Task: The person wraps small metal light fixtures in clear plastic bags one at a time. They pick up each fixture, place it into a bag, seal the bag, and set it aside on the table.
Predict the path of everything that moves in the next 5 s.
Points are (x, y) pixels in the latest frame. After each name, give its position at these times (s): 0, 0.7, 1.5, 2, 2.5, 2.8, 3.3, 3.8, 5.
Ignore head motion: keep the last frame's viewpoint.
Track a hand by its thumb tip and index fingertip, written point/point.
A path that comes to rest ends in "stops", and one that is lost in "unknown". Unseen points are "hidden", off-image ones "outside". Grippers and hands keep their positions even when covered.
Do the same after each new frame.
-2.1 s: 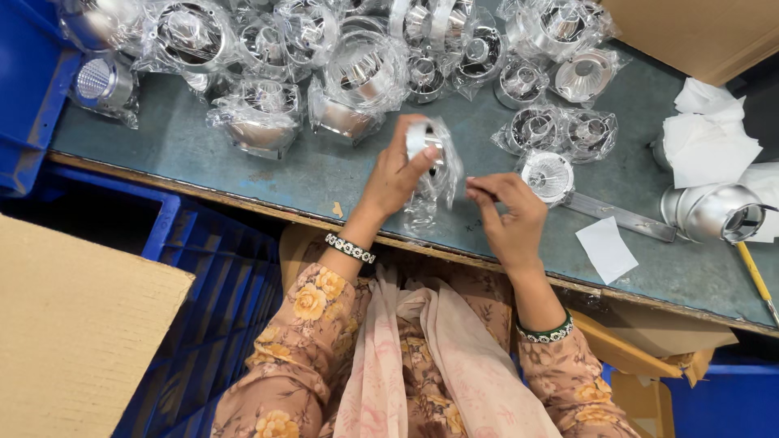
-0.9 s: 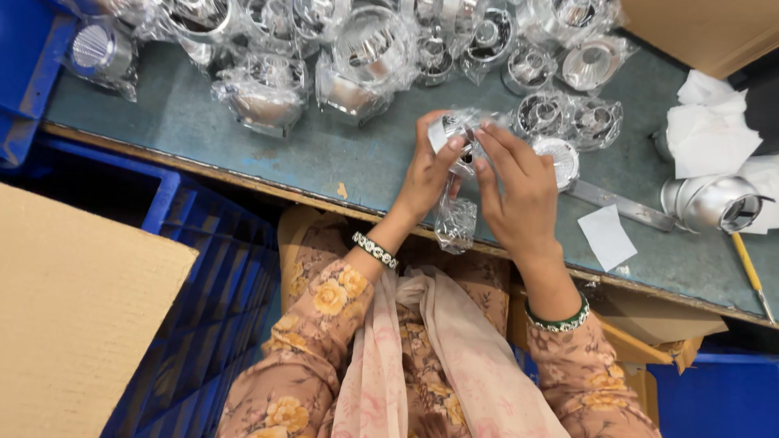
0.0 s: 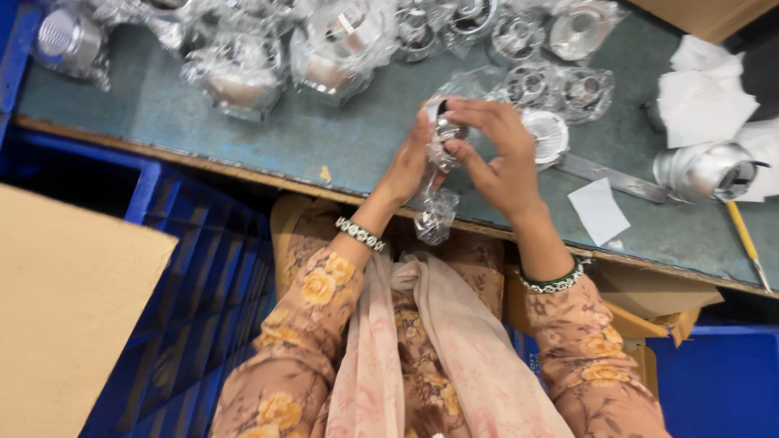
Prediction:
small silver reflector cup: (447, 131) (501, 119) outside hidden hidden hidden hidden hidden hidden
small silver reflector cup: (544, 136) (544, 136) (544, 136) (532, 135) (546, 129) (453, 127) (455, 130) (464, 139) (471, 123)
crumpled clear plastic bags: (436, 209) (430, 164) (445, 187) (425, 200) (431, 200) (427, 207) (423, 206) (431, 209) (435, 196)
left hand: (418, 114)/(455, 108) (417, 97)/(429, 110) (429, 151)/(427, 157) (427, 141)/(427, 130) (449, 129)/(451, 114) (461, 139)/(457, 82) (466, 151)/(466, 96) (488, 168)/(466, 117) (453, 134)/(458, 93)
right hand: (445, 146)/(450, 115) (531, 130)/(522, 99) outside (519, 166)/(540, 132) (527, 139)/(546, 126) (456, 151)/(469, 124) (498, 137)/(490, 121) (499, 121)/(520, 113) (477, 140)/(487, 111)

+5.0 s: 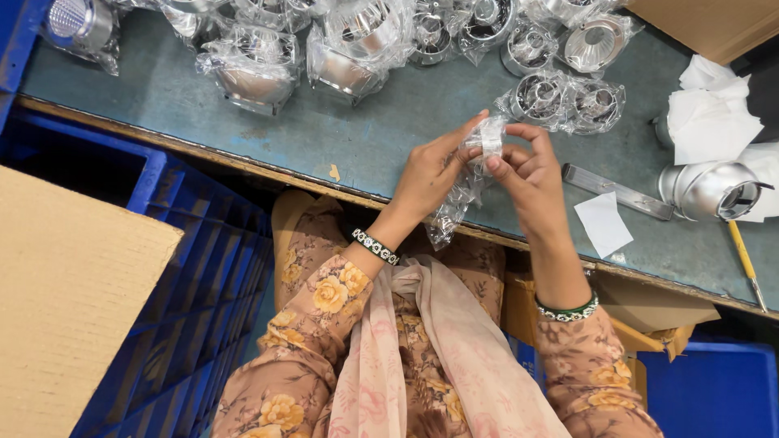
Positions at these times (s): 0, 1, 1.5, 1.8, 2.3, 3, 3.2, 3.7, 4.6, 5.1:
small silver reflector cup: (488, 140) (491, 144) (498, 149) (481, 162) outside hidden hidden hidden hidden hidden
small silver reflector cup: (596, 106) (596, 106) (596, 106) (596, 106) (596, 106) (597, 103) (605, 111) (581, 134) (482, 160) (480, 147)
crumpled clear plastic bags: (450, 213) (443, 211) (451, 210) (433, 182) (448, 178) (447, 195) (445, 203) (440, 215) (437, 225) (441, 212)
left hand: (472, 152)/(481, 112) (487, 176)/(466, 126) (464, 151)/(470, 146) (413, 130)/(415, 118) (443, 151)/(429, 146) (441, 157)/(456, 156) (452, 169)/(459, 161) (483, 176)/(467, 163) (470, 164)/(470, 139) (462, 150)/(460, 133)
right hand: (495, 160)/(507, 130) (512, 153)/(516, 134) (514, 157)/(519, 123) (499, 171)/(501, 129) outside (581, 119)/(600, 86) (587, 123)/(603, 99) (635, 137)/(582, 110) (479, 170)/(491, 137) (491, 152)/(511, 132)

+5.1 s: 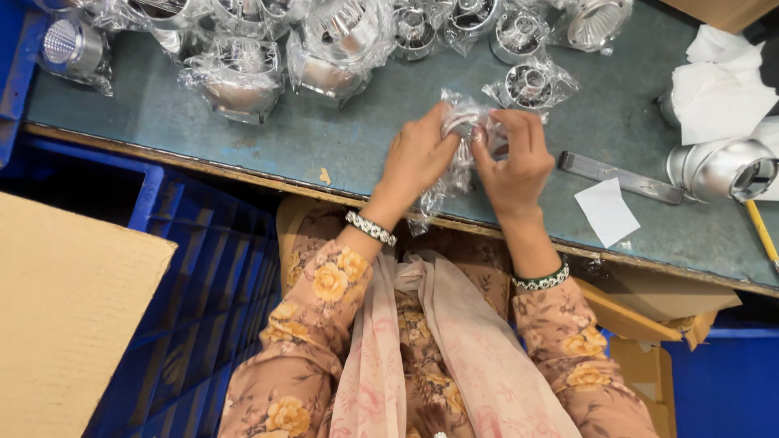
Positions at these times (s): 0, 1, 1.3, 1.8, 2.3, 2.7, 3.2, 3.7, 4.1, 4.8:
small silver reflector cup: (469, 128) (458, 143) (473, 143) (605, 64) hidden hidden hidden hidden hidden hidden
small silver reflector cup: (529, 84) (529, 84) (529, 84) (529, 84) (529, 84) (541, 90) (497, 119) (485, 129) (483, 130) (473, 114)
crumpled clear plastic bags: (436, 197) (416, 195) (418, 195) (432, 173) (432, 161) (428, 149) (421, 170) (415, 180) (416, 181) (422, 176)
left hand: (453, 133)/(450, 116) (457, 136)/(455, 115) (460, 147)/(463, 120) (453, 134)/(436, 135) (439, 121)/(421, 128) (427, 106)/(404, 117) (434, 118)/(417, 89) (451, 138)/(457, 110) (461, 143)/(456, 112) (458, 130)/(450, 108)
right hand: (480, 132)/(498, 110) (487, 132)/(495, 106) (486, 145)/(494, 118) (615, 63)/(611, 61) (632, 15)/(627, 8) (518, 111)/(544, 62) (516, 108)/(492, 94) (474, 124)/(487, 110) (475, 120)/(484, 113) (502, 108)/(504, 100)

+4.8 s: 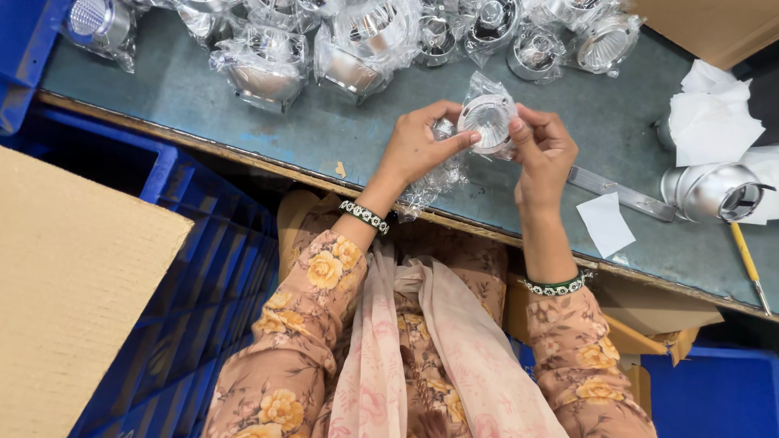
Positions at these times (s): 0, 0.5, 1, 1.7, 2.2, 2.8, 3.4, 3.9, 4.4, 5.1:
small silver reflector cup: (488, 123) (490, 143) (478, 119) (585, 82) hidden hidden hidden hidden hidden hidden
crumpled clear plastic bags: (435, 180) (435, 184) (436, 184) (460, 154) (458, 154) (469, 151) (479, 178) (630, 345) hidden hidden
left hand: (474, 138)/(466, 116) (468, 146)/(474, 131) (467, 130)/(462, 125) (463, 137)/(464, 128) (468, 139)/(466, 130) (471, 132)/(470, 128) (454, 124)/(466, 97) (430, 255)/(454, 262) (415, 277)/(413, 265) (414, 273)/(410, 258)
right hand: (517, 120)/(518, 112) (503, 103)/(504, 100) (545, 110)/(539, 106) (619, 73)/(607, 80) outside (515, 160)/(539, 88) (450, 192)/(490, 142) (628, 356)/(624, 304) (580, 265)/(588, 264) (520, 236)/(526, 222)

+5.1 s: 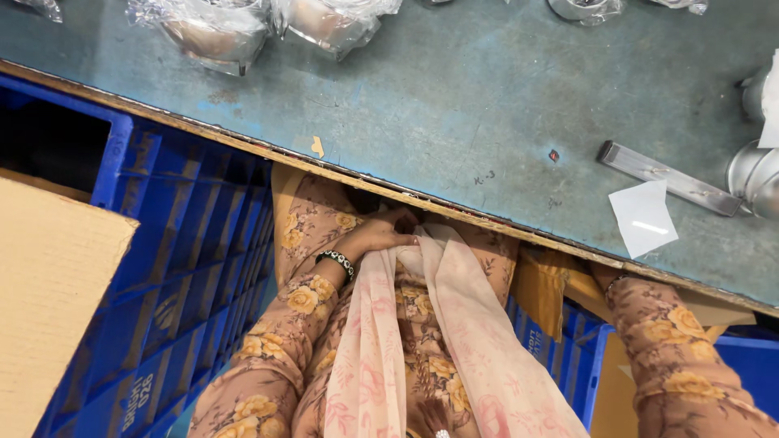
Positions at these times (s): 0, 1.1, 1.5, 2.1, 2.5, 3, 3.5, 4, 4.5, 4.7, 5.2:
small silver reflector cup: hidden hidden hidden hidden hidden hidden hidden outside (490, 129) (493, 138) (495, 133)
clear plastic bag: hidden hidden hidden hidden hidden hidden hidden outside (487, 128) (489, 135) (493, 133)
bagged ribbed silver reflector: outside outside outside outside outside outside outside (604, 10) stops
bagged chrome reflector: outside outside outside outside outside outside (706, 80) stops
left hand: (416, 241)/(414, 224) (420, 249)/(422, 230) (410, 252)/(415, 222) (459, 124)/(456, 118) (470, 142)/(460, 134) (467, 148)/(457, 138) (454, 115)/(447, 115) (451, 120)/(445, 118) (495, 146)/(495, 40) (485, 154)/(489, 27) (501, 143)/(486, 101)
right hand: (537, 206)/(547, 189) (601, 281)/(627, 272) (725, 242)/(733, 230) outside outside outside outside outside (545, 78)/(484, 78) (548, 90)/(483, 89) (553, 96)/(488, 89)

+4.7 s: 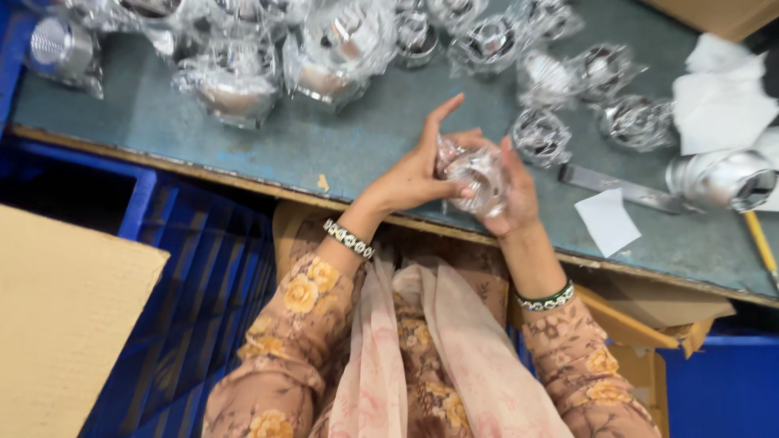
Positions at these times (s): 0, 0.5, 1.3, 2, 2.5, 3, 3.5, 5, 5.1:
small silver reflector cup: (476, 180) (477, 176) (468, 165) (479, 171) (465, 154) (463, 156) (477, 171) (619, 37) outside
clear plastic bag: (472, 178) (475, 176) (466, 165) (478, 171) (464, 152) (464, 149) (481, 160) (453, 185) (450, 184)
left hand: (473, 193)/(460, 97) (483, 184)/(465, 152) (469, 167)/(463, 140) (467, 171)/(466, 138) (452, 155)/(438, 142) (469, 142)/(441, 135) (478, 163)/(456, 149) (455, 163)/(454, 150) (455, 161)/(453, 152)
right hand: (514, 139)/(461, 143) (518, 143)/(466, 142) (504, 125)/(456, 133) (520, 130)/(477, 123) (458, 165)/(466, 123) (471, 139)/(485, 135) (524, 128)/(517, 140) (649, 26)/(638, 39) outside

